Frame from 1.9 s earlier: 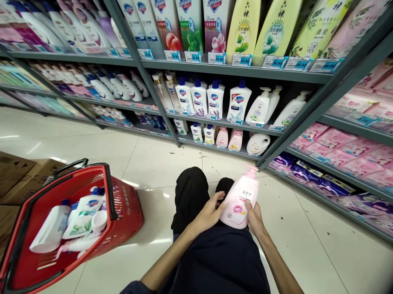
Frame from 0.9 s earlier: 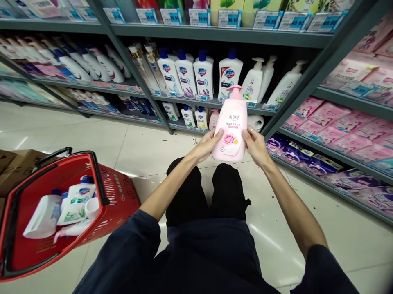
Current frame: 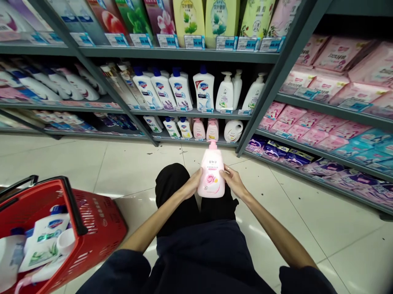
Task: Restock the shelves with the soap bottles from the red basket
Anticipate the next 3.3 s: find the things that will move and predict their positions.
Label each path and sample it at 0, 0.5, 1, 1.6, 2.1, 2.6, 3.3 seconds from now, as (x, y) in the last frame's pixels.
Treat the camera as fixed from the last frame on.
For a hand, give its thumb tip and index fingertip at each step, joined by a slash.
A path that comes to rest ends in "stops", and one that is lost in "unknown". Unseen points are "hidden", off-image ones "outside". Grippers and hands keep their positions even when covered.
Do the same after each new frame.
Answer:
pink pump soap bottle: (212, 171) (224, 170) (211, 155) (206, 155) (200, 143) (197, 130) (198, 129)
left hand: (204, 166)/(213, 168) (224, 176)/(224, 172) (210, 160)/(209, 158) (205, 155)/(206, 158) (199, 148)/(200, 147) (196, 137)/(196, 133) (198, 133)/(196, 129)
right hand: (219, 172)/(216, 163) (228, 173)/(230, 164) (212, 159)/(214, 152) (209, 155)/(210, 152) (201, 145)/(203, 141) (199, 134)/(201, 129) (200, 131)/(201, 125)

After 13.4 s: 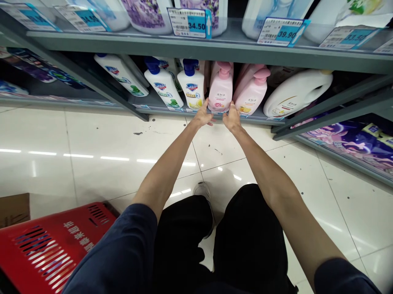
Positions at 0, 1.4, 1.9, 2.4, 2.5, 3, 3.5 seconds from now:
left hand: (217, 112)/(210, 95) (208, 113)/(208, 109) (215, 111)/(212, 111) (214, 109)/(212, 110) (214, 109)/(212, 111) (211, 111)/(212, 113) (212, 115)/(211, 113)
right hand: (220, 108)/(229, 99) (225, 113)/(225, 112) unknown

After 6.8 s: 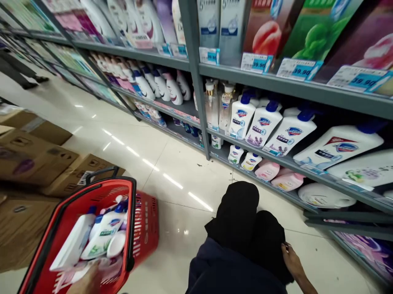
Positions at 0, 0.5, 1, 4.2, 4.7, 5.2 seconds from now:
white Dove bottle with pink pump: hidden (140, 226) (386, 254) (179, 131) (184, 132) (180, 139)
right hand: (282, 242)/(282, 244) (267, 226)/(254, 210) outside/(382, 228) (181, 129)/(186, 131) (184, 133)/(190, 133) (184, 142)/(192, 143)

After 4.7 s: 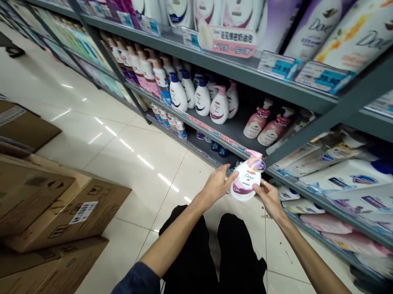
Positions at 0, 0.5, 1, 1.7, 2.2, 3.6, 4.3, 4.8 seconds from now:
white Dove bottle with pink pump: (246, 180) (254, 201) (274, 230) (277, 211) outside outside outside outside
left hand: (237, 171)/(230, 164) (246, 209)/(232, 200) (262, 244)/(255, 216) (266, 242)/(253, 190) outside/(205, 7) outside (216, 8)/(218, 19) outside/(207, 8)
right hand: (251, 184)/(248, 176) (262, 209)/(260, 199) (285, 240)/(274, 214) (316, 251)/(287, 191) outside outside (231, 1)/outside outside/(252, 10)

